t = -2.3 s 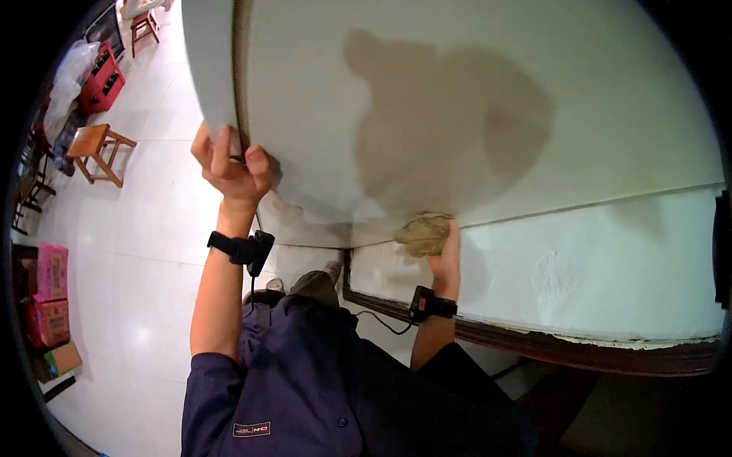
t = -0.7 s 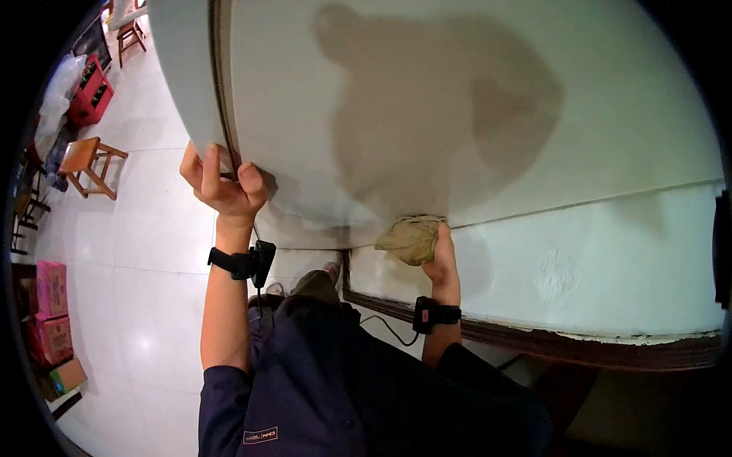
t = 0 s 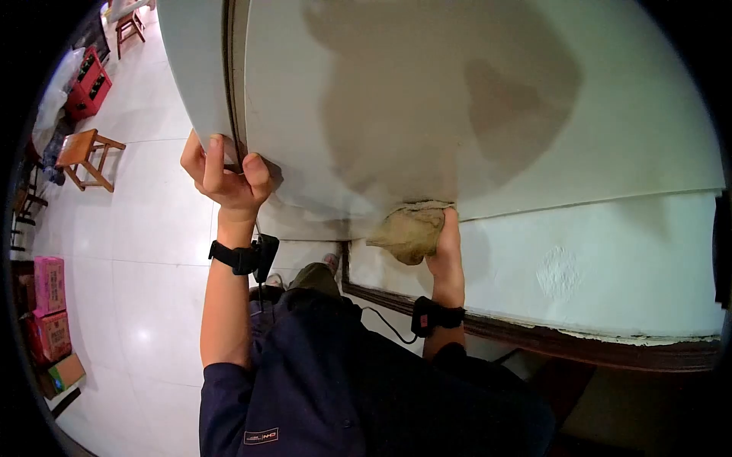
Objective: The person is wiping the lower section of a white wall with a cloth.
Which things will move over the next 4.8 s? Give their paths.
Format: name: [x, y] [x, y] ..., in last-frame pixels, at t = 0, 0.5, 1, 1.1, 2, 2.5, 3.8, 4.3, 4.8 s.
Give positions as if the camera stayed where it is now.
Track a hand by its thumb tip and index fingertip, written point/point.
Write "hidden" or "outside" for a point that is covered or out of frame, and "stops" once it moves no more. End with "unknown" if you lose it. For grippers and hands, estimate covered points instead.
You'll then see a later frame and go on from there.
olive-tan cleaning cloth: [411, 232] [398, 225] [360, 228] [349, 242] [468, 196] [376, 214] [334, 227] [326, 212] [322, 217]
left hand: [250, 149]/[216, 136] [249, 148]/[215, 136] [252, 153]/[221, 139] [254, 154]/[223, 138] [258, 147]/[220, 134] [256, 148]/[218, 135] [262, 148]/[229, 135] stops
right hand: [448, 202]/[425, 195] [439, 197]/[416, 191] [379, 204]/[381, 219] [360, 214]/[367, 230] [419, 177]/[485, 183] [340, 226]/[368, 202] [357, 219]/[343, 219] [359, 214]/[332, 208] [344, 211]/[329, 195]

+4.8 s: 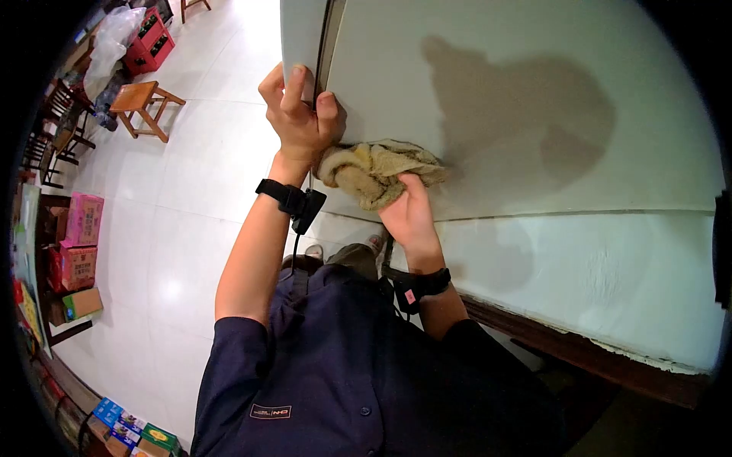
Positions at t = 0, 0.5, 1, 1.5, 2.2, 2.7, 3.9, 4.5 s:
olive-tan cleaning cloth: [375, 170] [352, 184] [356, 185] [370, 181] [347, 199] [361, 185] [355, 184] [350, 196]
right hand: [398, 168]/[386, 151] [360, 174]/[345, 167] [368, 171]/[352, 166] [387, 162]/[384, 152] [349, 178]/[351, 177] [375, 158]/[369, 156] [373, 156]/[360, 155] [362, 169]/[355, 166]

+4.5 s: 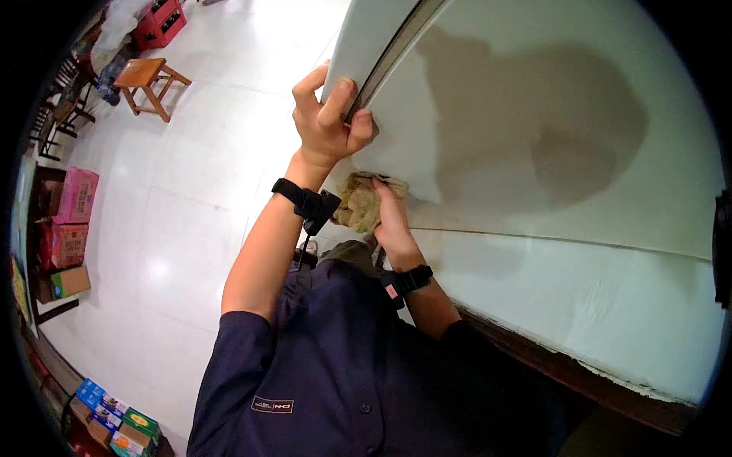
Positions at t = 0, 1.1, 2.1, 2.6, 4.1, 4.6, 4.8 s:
olive-tan cleaning cloth: [361, 201] [363, 196] [363, 199] [376, 199] [453, 238] [428, 235] [425, 237]
right hand: [377, 175]/[369, 171] [384, 170]/[370, 167] [377, 174]/[366, 172] [394, 172]/[381, 169] [466, 219]/[463, 223] [454, 220]/[451, 223] [450, 221]/[445, 223]

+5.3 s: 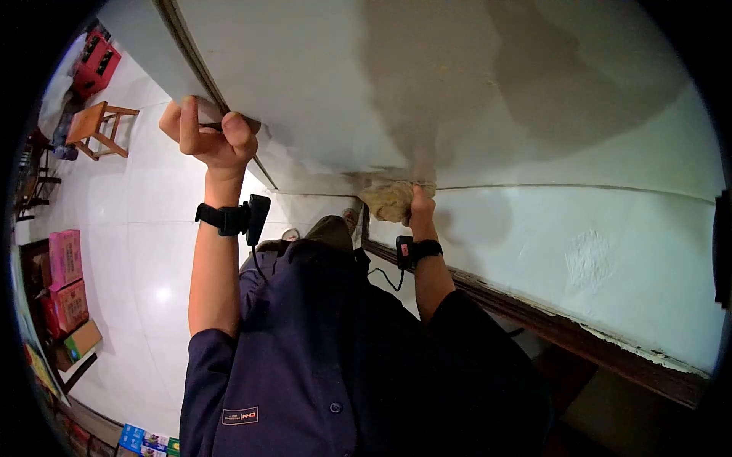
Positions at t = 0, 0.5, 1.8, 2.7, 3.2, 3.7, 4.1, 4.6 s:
olive-tan cleaning cloth: [390, 200] [385, 212] [405, 197] [400, 197] [403, 199] [401, 198] [398, 197] [394, 196]

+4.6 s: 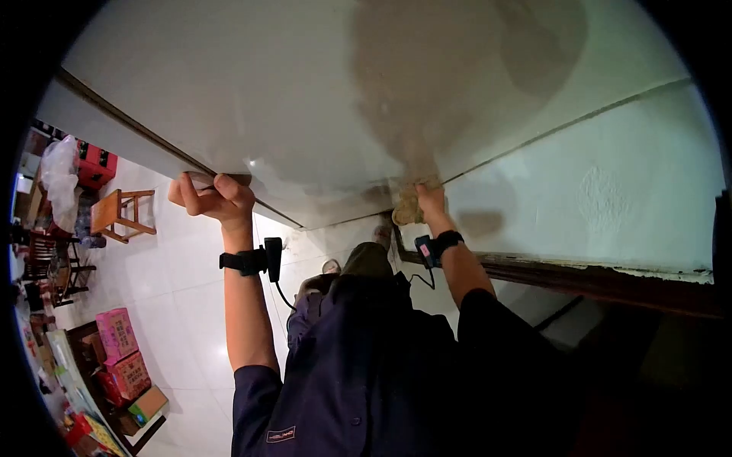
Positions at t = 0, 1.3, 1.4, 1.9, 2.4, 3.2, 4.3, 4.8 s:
olive-tan cleaning cloth: [407, 202] [392, 211] [381, 212] [353, 217] [317, 188] [336, 180] [347, 177] [346, 176]
left hand: [219, 172]/[186, 173] [263, 194]/[243, 188] [298, 207]/[292, 199] [342, 205]/[342, 198] [307, 194]/[295, 177] [334, 180]/[317, 165] [347, 175]/[328, 158] [345, 175]/[326, 160]
right hand: [416, 179]/[426, 182] [398, 198]/[399, 188] [389, 201]/[385, 185] [368, 211]/[358, 197] [415, 170]/[413, 172] [405, 160]/[402, 164] [408, 164]/[404, 165] [409, 167]/[408, 166]

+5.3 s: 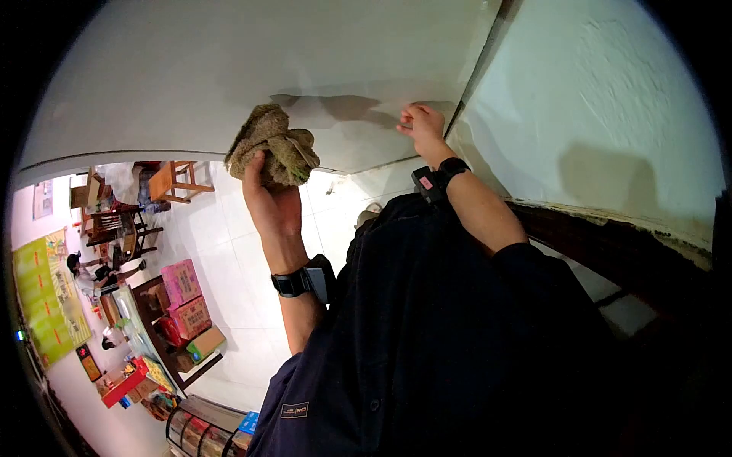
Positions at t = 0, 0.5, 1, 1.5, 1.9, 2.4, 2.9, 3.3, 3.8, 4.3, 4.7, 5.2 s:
olive-tan cleaning cloth: [272, 149] [269, 149] [276, 147] [284, 130] [282, 136] [276, 142] [265, 141] [257, 128] [264, 101] [254, 117] [205, 106] [237, 116]
left hand: [258, 150]/[262, 133] [256, 153]/[260, 137] [264, 150]/[267, 134] [270, 134]/[271, 118] [270, 137]/[271, 124] [264, 142]/[265, 127] [254, 143]/[250, 128] [263, 125]/[235, 123] [298, 92]/[251, 85] [278, 116]/[243, 99] [233, 97]/[179, 96] [269, 107]/[222, 98]
right hand: [409, 104]/[406, 106] [415, 106]/[413, 112] [418, 122]/[418, 128] [402, 105]/[402, 113] [404, 106]/[407, 115] [405, 106]/[410, 111] [409, 107]/[413, 115] [411, 110]/[415, 121] [415, 115]/[420, 126] [419, 114]/[426, 126] [420, 116]/[425, 124] [420, 138]/[419, 135]

